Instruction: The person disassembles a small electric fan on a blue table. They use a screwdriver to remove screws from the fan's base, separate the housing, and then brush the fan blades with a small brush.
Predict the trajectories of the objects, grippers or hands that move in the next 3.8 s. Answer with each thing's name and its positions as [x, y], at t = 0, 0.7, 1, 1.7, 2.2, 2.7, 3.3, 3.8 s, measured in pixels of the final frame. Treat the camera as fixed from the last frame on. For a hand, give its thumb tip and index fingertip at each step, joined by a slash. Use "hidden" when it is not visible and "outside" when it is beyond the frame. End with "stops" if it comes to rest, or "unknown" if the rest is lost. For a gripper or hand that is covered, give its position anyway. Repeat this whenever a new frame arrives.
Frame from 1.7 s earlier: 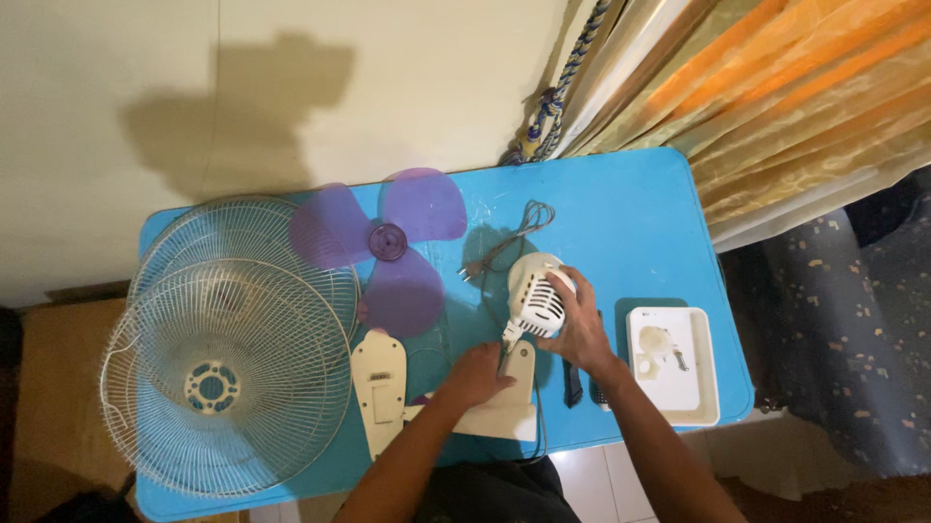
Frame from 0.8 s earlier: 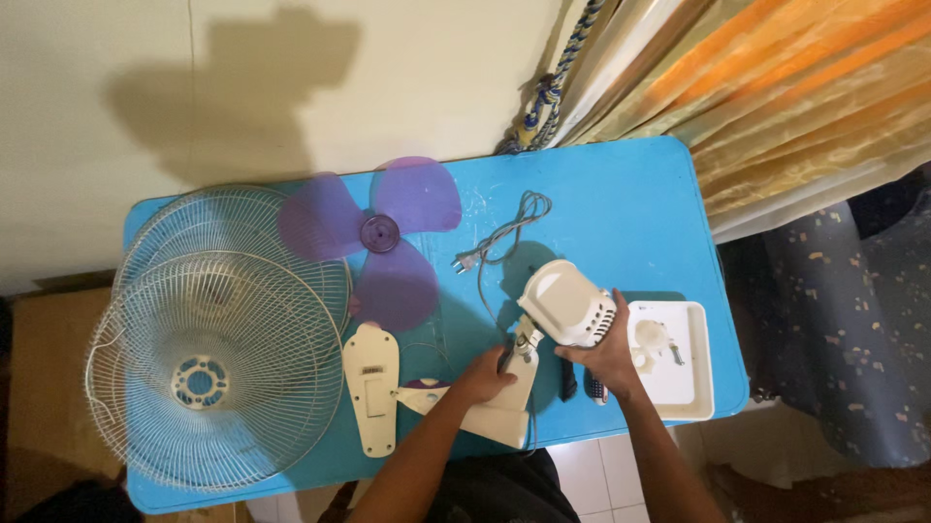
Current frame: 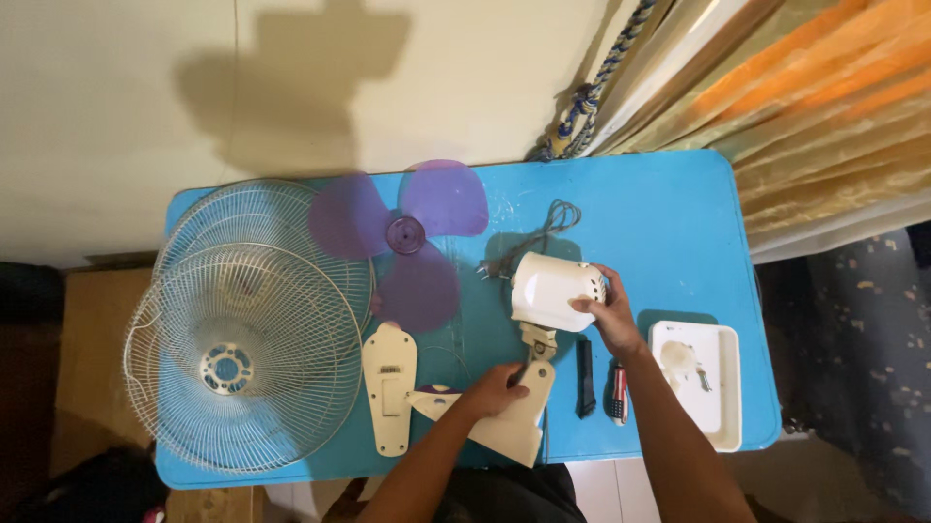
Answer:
white fan motor housing: [556, 293] [541, 282] [537, 276] [542, 287] [535, 278] stops
cream fan stand base: [506, 420] [510, 418] [514, 409] [516, 408] [524, 399] [519, 390] stops
left hand: [528, 391]/[528, 372] [536, 388]/[528, 359] [541, 386]/[532, 365] [487, 457]/[500, 393] [492, 399]/[510, 383] [486, 387]/[508, 374] [467, 388]/[493, 368] [401, 412]/[401, 395]
right hand: [576, 304]/[589, 266] [573, 271]/[570, 247] [567, 263]/[583, 248] [524, 344]/[586, 296] [533, 326]/[582, 273] [540, 327]/[580, 267] [573, 325]/[593, 285] [577, 389]/[588, 363]

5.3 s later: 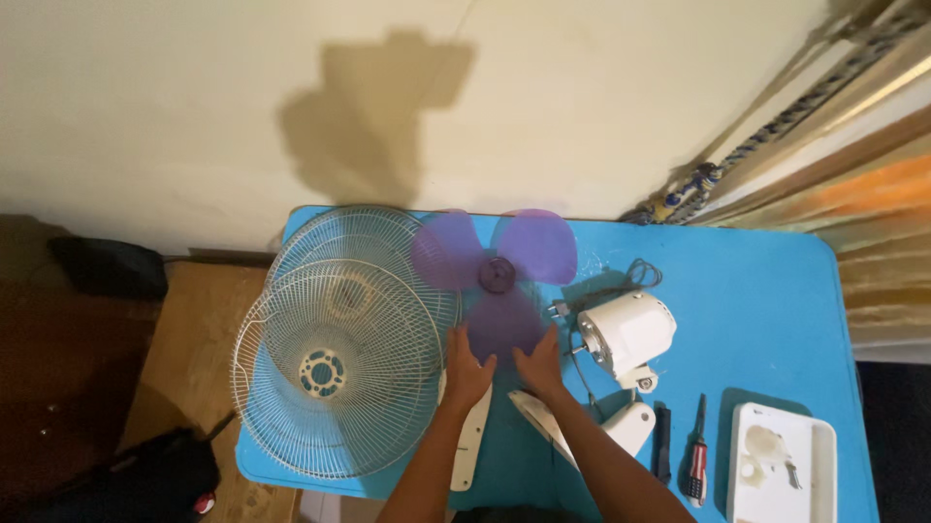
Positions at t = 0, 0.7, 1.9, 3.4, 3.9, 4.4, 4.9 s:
purple three-blade fan propeller: [496, 273] [513, 267] [586, 354] [485, 381] [513, 410] [520, 422] [513, 422]
small black brush: [662, 443] [662, 443] [662, 443] [745, 421] [769, 448] [634, 455] [741, 458]
left hand: [495, 356]/[464, 322] [480, 335]/[460, 309] [560, 369]/[561, 347] [485, 396]/[485, 368] [520, 433]/[514, 375] [517, 436]/[514, 388] [519, 433]/[519, 392]
right hand: [514, 351]/[556, 320] [552, 340]/[552, 321] [640, 438]/[635, 416] [738, 419]/[733, 411] [762, 452]/[763, 426] [620, 463]/[622, 439] [755, 475]/[738, 451]

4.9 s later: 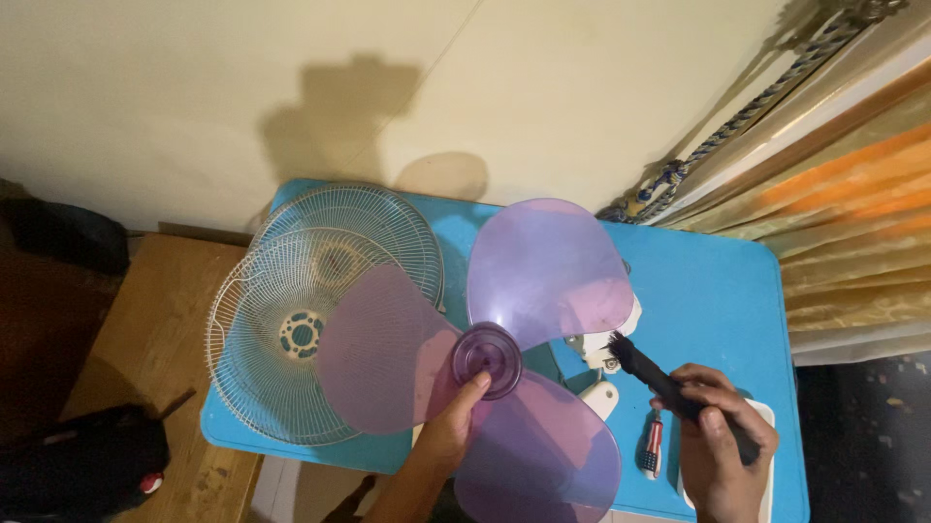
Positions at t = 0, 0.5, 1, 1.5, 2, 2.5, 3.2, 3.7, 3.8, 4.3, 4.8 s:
purple three-blade fan propeller: [486, 362] [516, 371] [525, 381] [529, 383] [536, 384] [537, 384] [534, 386] [533, 390] [533, 389] [536, 385] [537, 382]
small black brush: [684, 398] [611, 409] [619, 415] [615, 413] [644, 409] [626, 409] [621, 410] [641, 443] [654, 445] [671, 436] [684, 429]
left hand: [489, 377]/[492, 343] [513, 383]/[520, 355] [523, 398]/[532, 369] [524, 398]/[537, 369] [531, 405]/[538, 370] [532, 403]/[540, 368] [533, 413]/[533, 370] [524, 402]/[536, 369] [520, 404]/[532, 368] [519, 400]/[539, 372] [532, 398]/[541, 364]
right hand: [694, 407]/[682, 388] [609, 438]/[618, 415] [607, 449]/[632, 426] [613, 466]/[633, 432] [625, 445]/[648, 426] [616, 457]/[639, 430] [626, 464]/[635, 440] [638, 471]/[640, 447] [640, 445]/[654, 438] [650, 447]/[663, 437] [654, 437]/[672, 419]

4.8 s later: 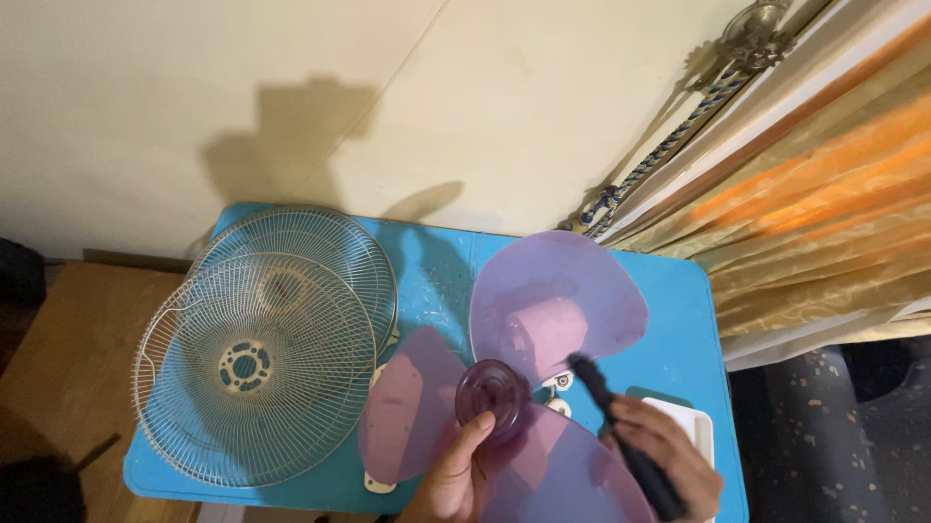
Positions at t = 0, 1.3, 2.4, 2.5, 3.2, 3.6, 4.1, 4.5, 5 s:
purple three-blade fan propeller: [492, 401] [475, 402] [478, 417] [477, 417] [465, 415] [461, 415] [467, 420] [473, 428] [471, 416]
small black brush: [627, 436] [636, 411] [649, 396] [637, 407] [620, 416] [597, 432] [600, 442] [653, 425] [636, 443]
left hand: [487, 417]/[495, 383] [486, 420]/[493, 394] [477, 437]/[490, 420] [480, 440]/[495, 426] [466, 460]/[473, 432] [456, 439]/[466, 417] [465, 438]/[477, 421] [472, 448]/[491, 436] [470, 440]/[487, 417]
right hand: [601, 446]/[616, 427] [615, 417]/[629, 396] [624, 392]/[641, 382] [609, 399]/[626, 388] [594, 411]/[612, 401] [576, 426]/[590, 412] [579, 439]/[595, 425] [627, 418]/[649, 407] [612, 436]/[631, 421]

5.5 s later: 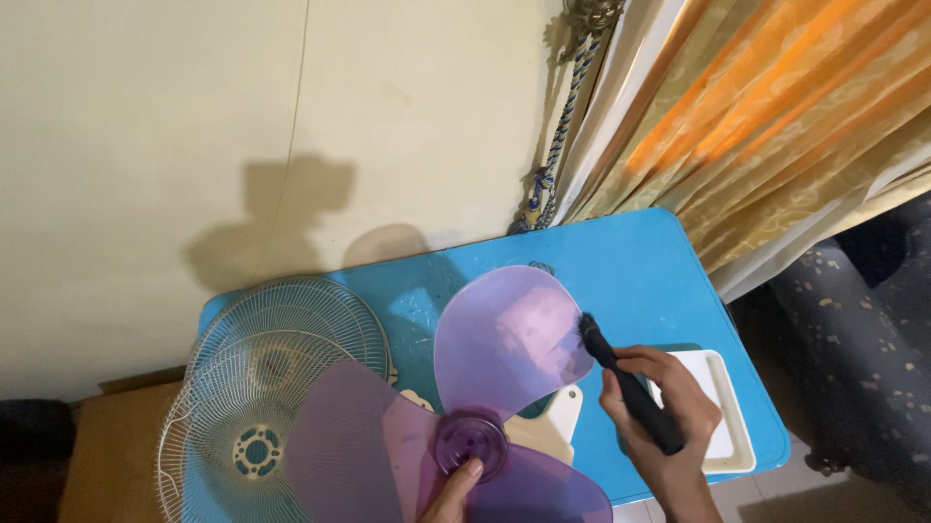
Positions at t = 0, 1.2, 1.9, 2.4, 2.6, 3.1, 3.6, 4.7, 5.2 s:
purple three-blade fan propeller: [470, 445] [461, 440] [458, 437] [475, 457] [478, 460] [478, 455] [474, 448] [465, 440] [489, 442]
small black brush: [631, 385] [642, 398] [641, 391] [632, 363] [618, 364] [626, 364] [605, 391] [559, 453] [561, 442]
left hand: [476, 461]/[491, 442] [465, 461]/[478, 437] [464, 455]/[466, 423] [476, 472]/[471, 423] [479, 472]/[474, 424] [483, 478]/[481, 424] [481, 472]/[473, 416] [468, 457]/[467, 424] [494, 461]/[491, 423]
right hand: [601, 377]/[623, 361] [612, 396]/[628, 378] [610, 382]/[630, 366] [601, 351]/[623, 338] [588, 355]/[610, 342] [593, 357]/[612, 345] [575, 388]/[592, 370] [536, 461]/[541, 439] [539, 444]/[544, 427]

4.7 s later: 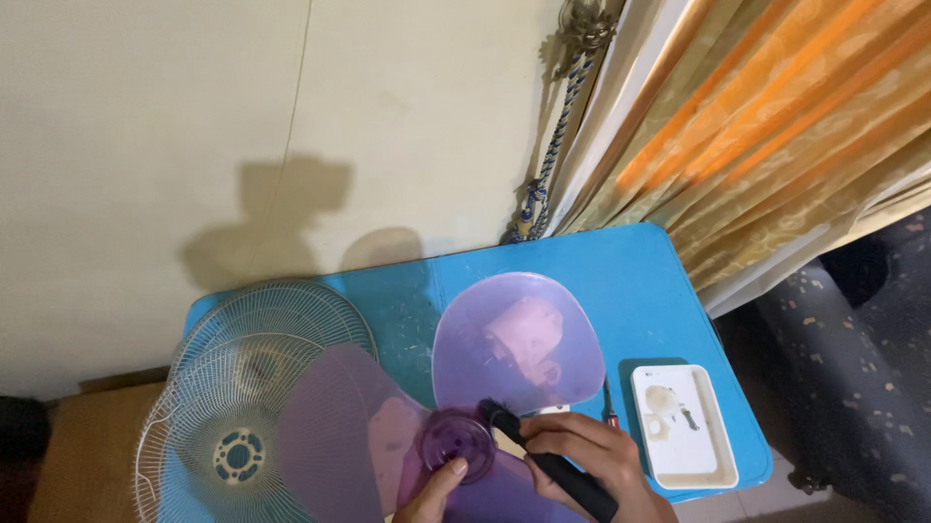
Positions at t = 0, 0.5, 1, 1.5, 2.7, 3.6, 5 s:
purple three-blade fan propeller: [457, 446] [481, 449] [492, 463] [493, 462] [490, 464] [469, 451] [450, 433]
small black brush: [550, 461] [553, 450] [599, 388] [549, 424] [613, 367] [626, 367] [626, 389]
left hand: [459, 463]/[459, 431] [485, 468]/[483, 430] [496, 485]/[496, 445] [487, 470]/[480, 423] [477, 469]/[459, 407] [474, 472]/[456, 419] [458, 446]/[453, 405]
right hand: [527, 468]/[533, 447] [531, 451]/[536, 434] [569, 385]/[585, 367] [525, 423]/[538, 401] [581, 360]/[601, 342] [597, 359]/[616, 344] [596, 380]/[615, 365]

